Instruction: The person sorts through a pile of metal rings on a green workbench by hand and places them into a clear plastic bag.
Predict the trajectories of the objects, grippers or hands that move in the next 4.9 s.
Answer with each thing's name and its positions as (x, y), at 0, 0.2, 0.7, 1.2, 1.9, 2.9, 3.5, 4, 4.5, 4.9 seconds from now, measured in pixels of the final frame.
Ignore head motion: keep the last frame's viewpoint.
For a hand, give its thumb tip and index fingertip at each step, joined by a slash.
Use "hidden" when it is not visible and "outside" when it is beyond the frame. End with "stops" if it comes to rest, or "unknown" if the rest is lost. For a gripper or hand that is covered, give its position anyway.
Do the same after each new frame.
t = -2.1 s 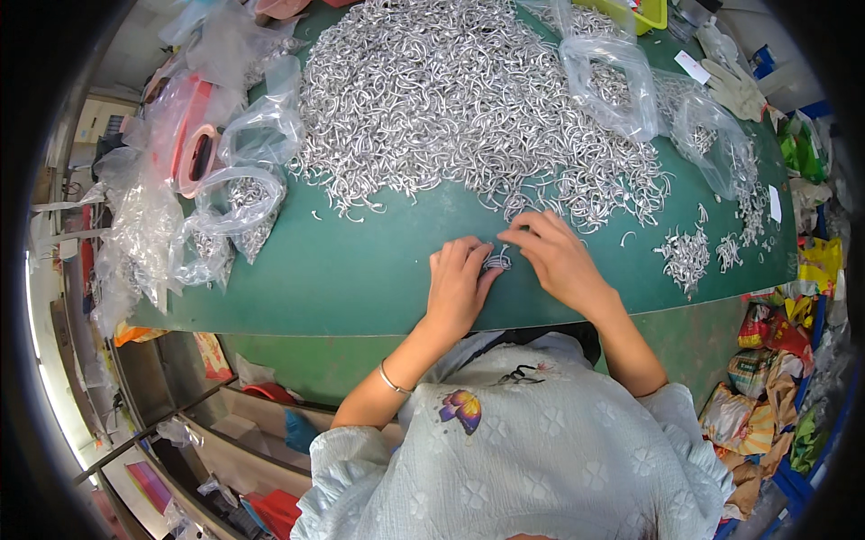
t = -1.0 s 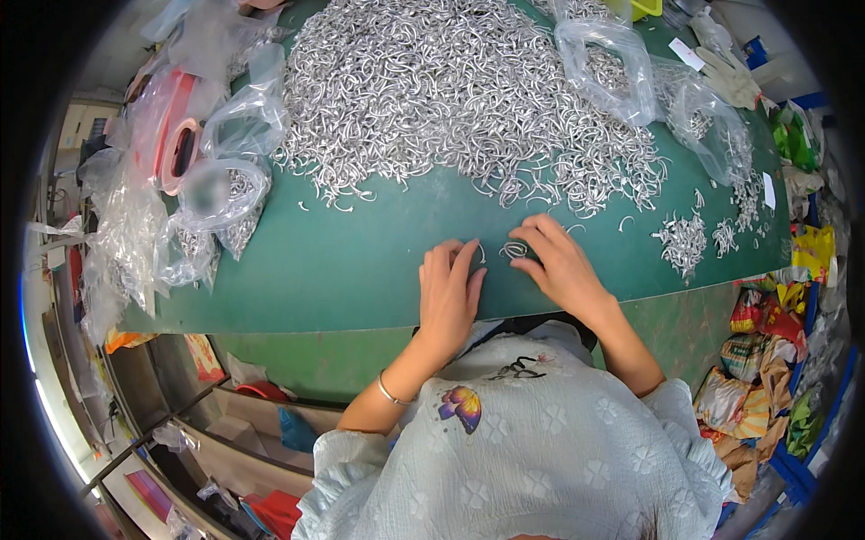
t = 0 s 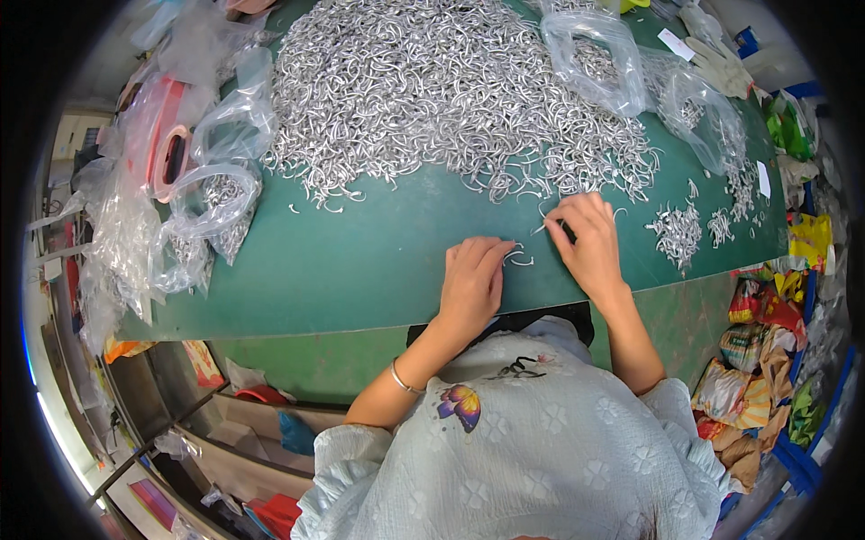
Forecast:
left hand: (499, 262)/(508, 243) (504, 281)/(511, 258) (492, 309)/(517, 315) (578, 289)/(584, 265) (574, 286)/(591, 281) (583, 286)/(599, 280) stops
right hand: (549, 224)/(554, 217) (544, 238)/(546, 221) (507, 343)/(500, 332) (581, 240)/(546, 233) (711, 199)/(715, 201) (690, 224)/(695, 210) (708, 205)/(710, 205) (704, 204)/(707, 204) (702, 193)/(704, 188) (735, 199)/(733, 195)

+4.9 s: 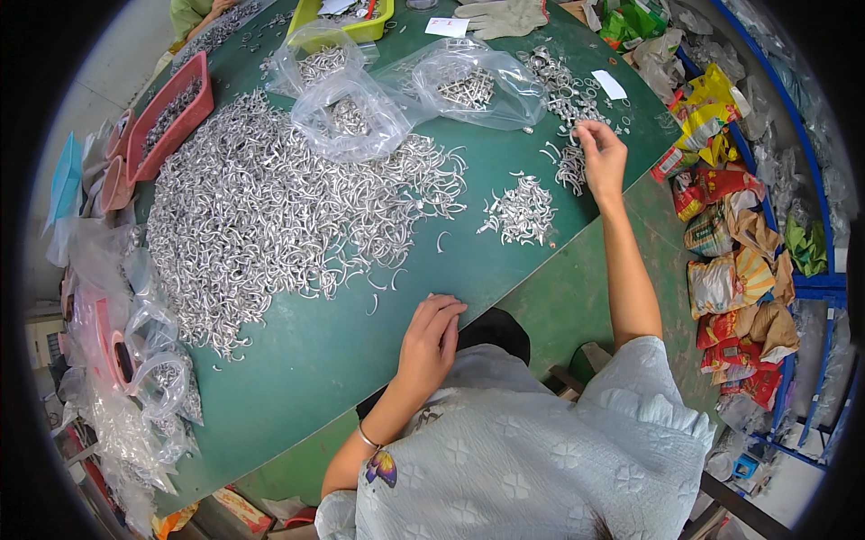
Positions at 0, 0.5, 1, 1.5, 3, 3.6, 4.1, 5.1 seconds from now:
curved silver metal piece: (573, 128) (447, 288) (375, 303) (376, 304) (374, 302) (374, 304) (376, 301) (248, 397)
left hand: (454, 318)/(460, 306) (454, 298)/(463, 291) (385, 319)/(386, 307) (386, 320)/(387, 307) (390, 323)/(391, 309) (387, 323)/(390, 312) (394, 318)/(397, 305) (251, 405)/(239, 399)
right hand: (578, 128)/(574, 126) (455, 287)/(453, 281) (586, 141)/(588, 127) (583, 121)/(589, 106) (531, 140)/(539, 131) (543, 111)/(550, 106) (576, 149)/(571, 145) (315, 259)/(298, 220)

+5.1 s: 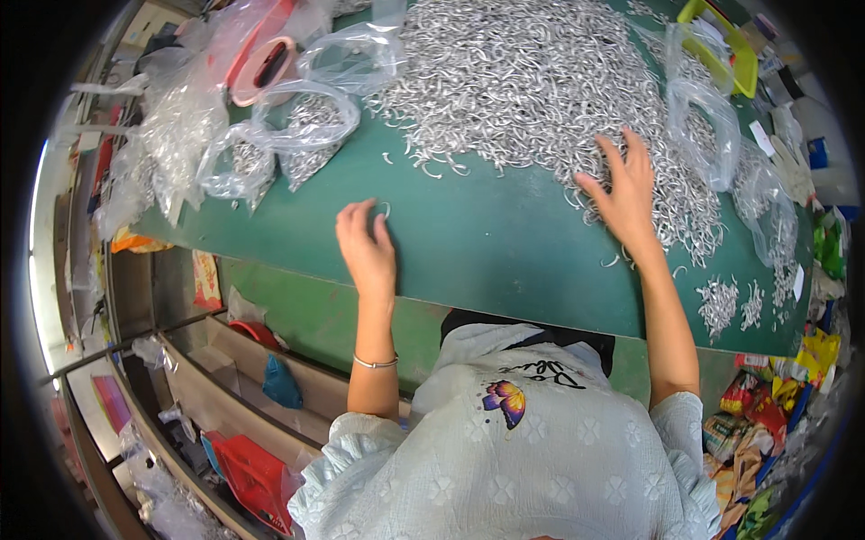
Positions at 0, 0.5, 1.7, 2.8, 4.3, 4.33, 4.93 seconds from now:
handful of curved metal pieces: hidden hidden hidden (556, 209) (532, 232) (535, 233) (499, 210)
left hand: (377, 218)/(371, 202) (525, 212)/(536, 186) (561, 203)/(573, 174) (541, 224)/(557, 190) (507, 248)/(521, 224) (503, 246)/(515, 225) (461, 175)/(468, 159)
right hand: (580, 174)/(601, 137) (669, 267)/(680, 249) (765, 290)/(766, 289) (554, 245)/(556, 209) (554, 259)/(556, 230) (560, 258)/(562, 232) (563, 220)/(568, 189)

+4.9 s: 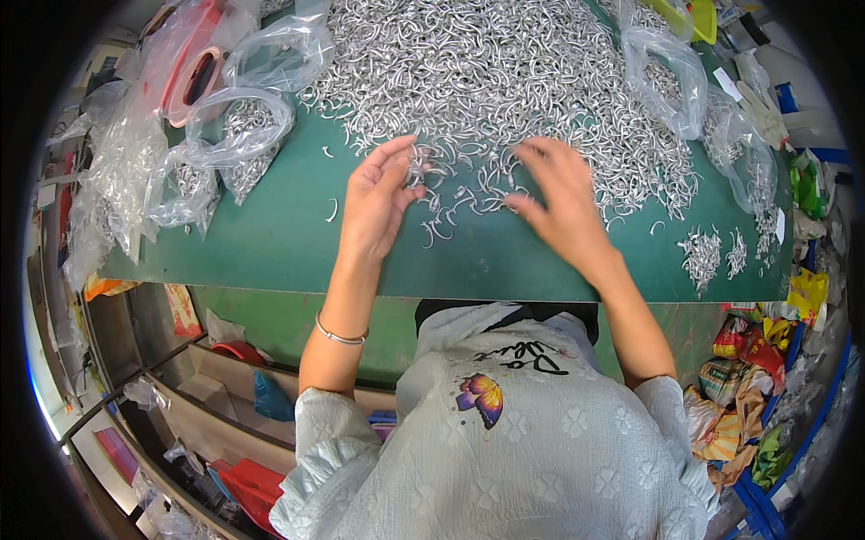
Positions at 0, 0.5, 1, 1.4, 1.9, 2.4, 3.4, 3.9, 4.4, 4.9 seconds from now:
left hand: (407, 157)/(413, 139) (399, 167)/(405, 134) (432, 211)/(450, 179) (456, 248)/(468, 221) (489, 269)/(503, 245) (498, 289)/(513, 269) (492, 291)/(501, 278) (498, 291)/(507, 276) (499, 290)/(510, 273) (507, 292)/(519, 265)
right hand: (524, 189)/(526, 156) (584, 184)/(581, 173) (545, 226)/(546, 204) (553, 227)/(556, 211) (570, 206)/(574, 194) (488, 202)/(482, 183) (545, 196)/(545, 187) (541, 223)/(542, 219) (533, 233)/(535, 226) (478, 219)/(476, 207)

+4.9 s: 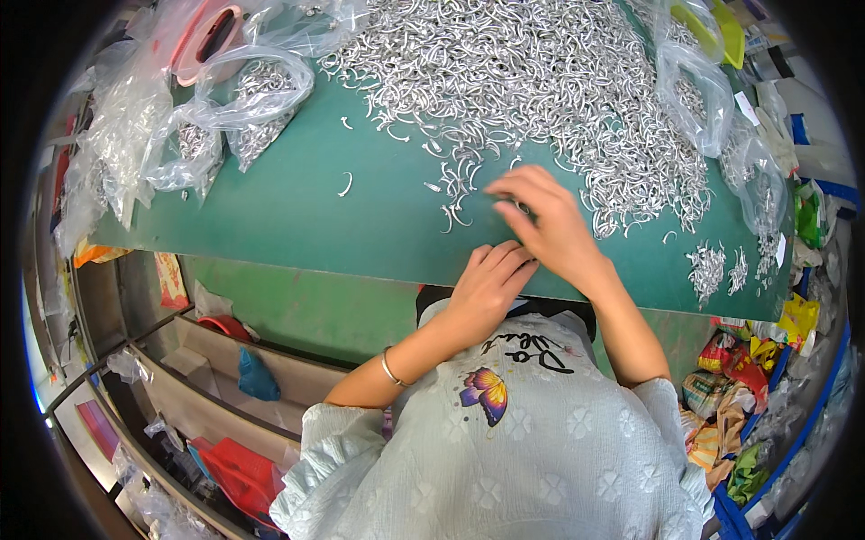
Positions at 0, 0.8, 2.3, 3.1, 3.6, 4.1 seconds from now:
left hand: (517, 286)/(533, 260) (511, 281)/(523, 269) (513, 283)/(527, 258) (506, 285)/(522, 268) (488, 281)/(500, 262) (482, 280)/(491, 263)
right hand: (498, 208)/(497, 196) (526, 206)/(528, 190) (506, 203)/(492, 179) (507, 189)/(515, 173) (489, 181)/(493, 175) (498, 233)/(498, 220)

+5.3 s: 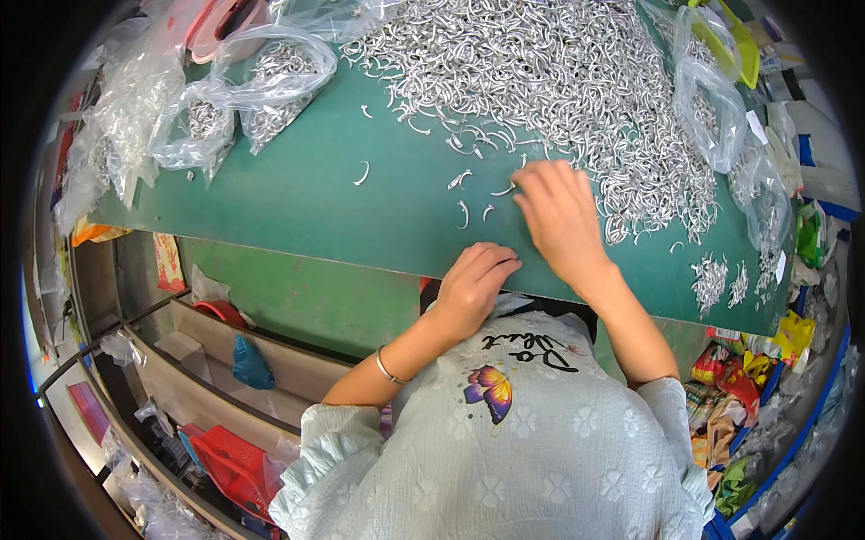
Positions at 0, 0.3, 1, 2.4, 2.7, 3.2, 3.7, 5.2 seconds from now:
left hand: (500, 279)/(514, 261) (506, 267)/(515, 243) (507, 271)/(517, 257) (502, 275)/(521, 254) stops
right hand: (525, 198)/(526, 188) (522, 238)/(523, 228) (503, 157)/(510, 145) (507, 177)/(502, 165) (555, 203)/(567, 164) (495, 222)/(489, 187) (569, 164)/(576, 161) (560, 214)/(566, 191)

